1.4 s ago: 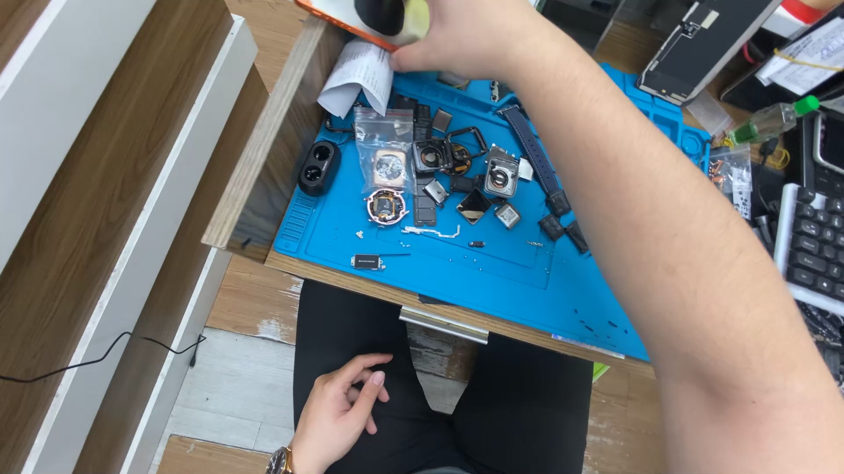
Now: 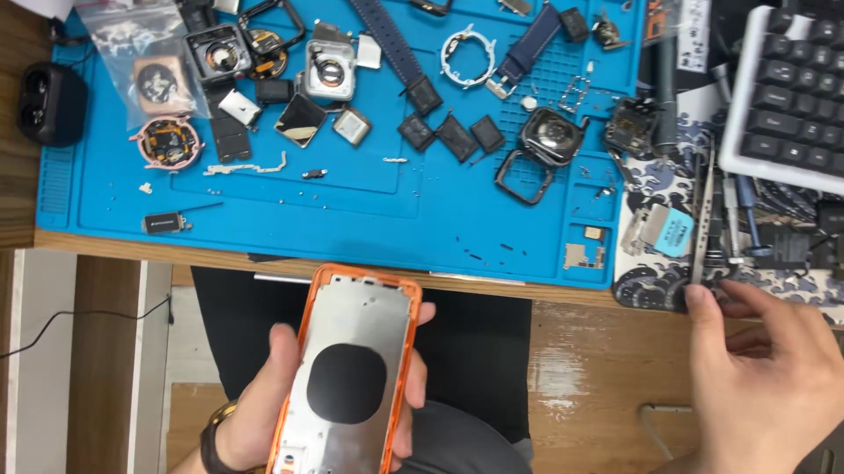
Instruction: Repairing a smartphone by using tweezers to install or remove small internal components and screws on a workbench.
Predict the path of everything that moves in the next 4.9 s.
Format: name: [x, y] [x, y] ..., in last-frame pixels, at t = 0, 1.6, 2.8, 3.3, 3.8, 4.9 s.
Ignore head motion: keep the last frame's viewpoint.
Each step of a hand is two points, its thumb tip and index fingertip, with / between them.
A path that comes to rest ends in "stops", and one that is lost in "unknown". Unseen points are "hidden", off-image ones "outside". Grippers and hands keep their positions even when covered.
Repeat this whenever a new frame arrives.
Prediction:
orange phone back housing: [346, 379] [349, 326] [319, 372] [315, 350] [348, 364] [359, 330]
metal tweezers: [704, 217] [740, 256] [550, 361] [547, 440] [691, 376] [582, 306]
left hand: [278, 326]/[431, 307] [315, 272]/[429, 299] [284, 307]/[413, 313] [242, 299]/[427, 278] [302, 308]/[437, 314] [323, 273]/[441, 295]
right hand: [702, 283]/[730, 281] [788, 287]/[775, 272] [514, 340]/[534, 321] outside/[565, 402] [667, 363]/[672, 341] [536, 285]/[544, 277]

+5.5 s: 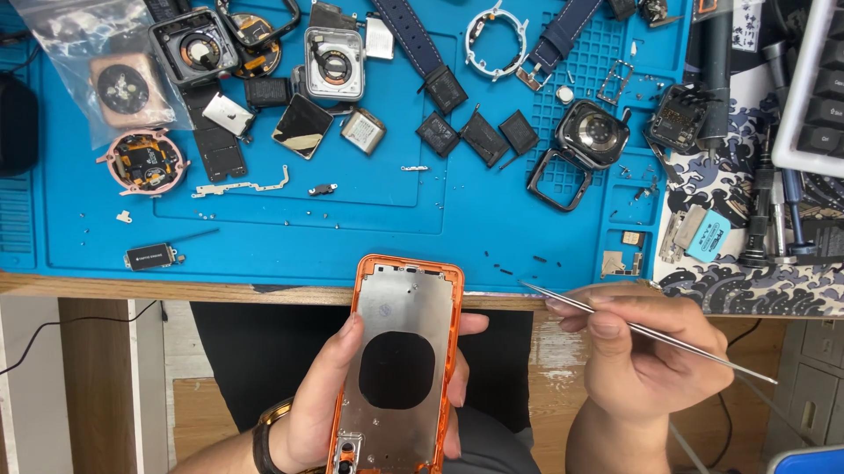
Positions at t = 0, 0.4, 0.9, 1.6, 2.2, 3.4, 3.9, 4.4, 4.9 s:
orange phone back housing: [397, 369] [382, 370] [389, 362] [378, 362] [359, 362] [369, 360] stops
metal tweezers: [649, 332] [560, 310] [493, 285] [471, 272] [470, 276] [476, 278] stops
left hand: [356, 308]/[483, 320] [335, 294]/[452, 360] [350, 271]/[446, 364] [331, 269]/[438, 362] [307, 278]/[421, 368] [323, 269]/[428, 374] [321, 271]/[422, 375] [327, 270]/[425, 369] [329, 271]/[428, 372]
right hand: [600, 308]/[603, 303] [532, 287]/[546, 285] [466, 264]/[487, 270] [447, 258]/[477, 256] [444, 266]/[472, 261] [459, 283]/[478, 263] [457, 286]/[477, 265] [452, 280]/[472, 264] [456, 279]/[474, 266]

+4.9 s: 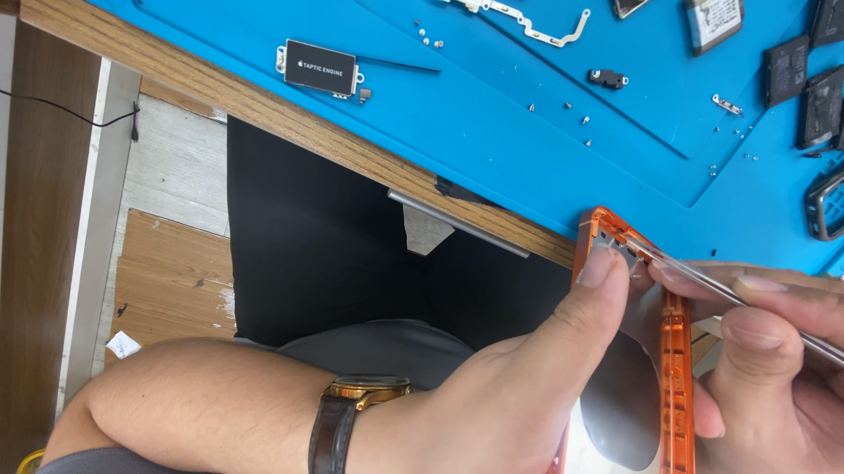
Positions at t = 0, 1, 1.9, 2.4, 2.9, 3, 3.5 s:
orange phone back housing: [629, 374] [624, 371] outside [618, 214] [701, 139] [728, 158] [794, 92]
metal tweezers: [768, 316] [765, 311] hidden hidden outside [795, 439] [698, 410]
left hand: [601, 226]/[709, 422] [597, 223]/[703, 413] [544, 473]/outside [609, 401]/[602, 321] [583, 256]/[579, 230] [587, 256]/[584, 221] [609, 247]/[568, 216]
right hand: [749, 300]/[745, 283] [766, 311]/[753, 288] [585, 434]/[569, 432] [650, 431]/[602, 391] [785, 445]/[764, 370] [705, 358]/[753, 350] [626, 327]/[682, 337]

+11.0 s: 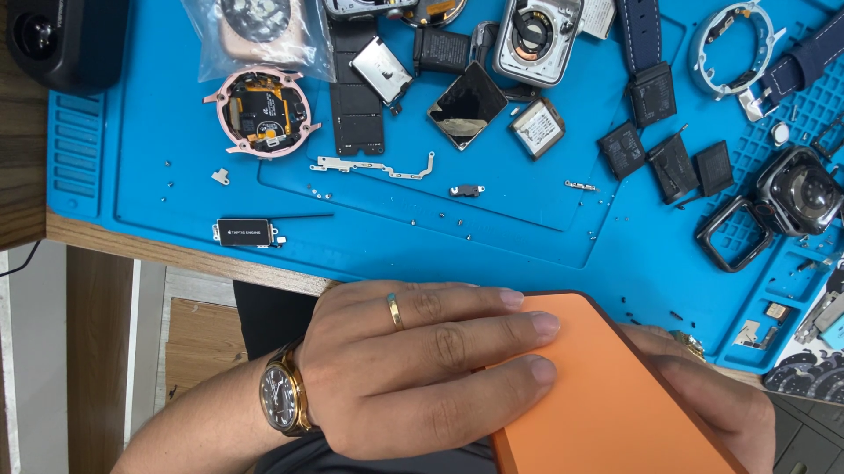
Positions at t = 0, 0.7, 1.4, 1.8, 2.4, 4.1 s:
orange phone back housing: [607, 402] [605, 415] [596, 414] [597, 414] [596, 415] [657, 422]
metal tweezers: hidden [699, 417] [716, 426] [712, 420] [702, 421] hidden
left hand: [521, 389]/[541, 370] [517, 383]/[542, 367] [503, 406]/[539, 354] [502, 388]/[536, 354] [497, 384]/[534, 354] [509, 388]/[552, 363]

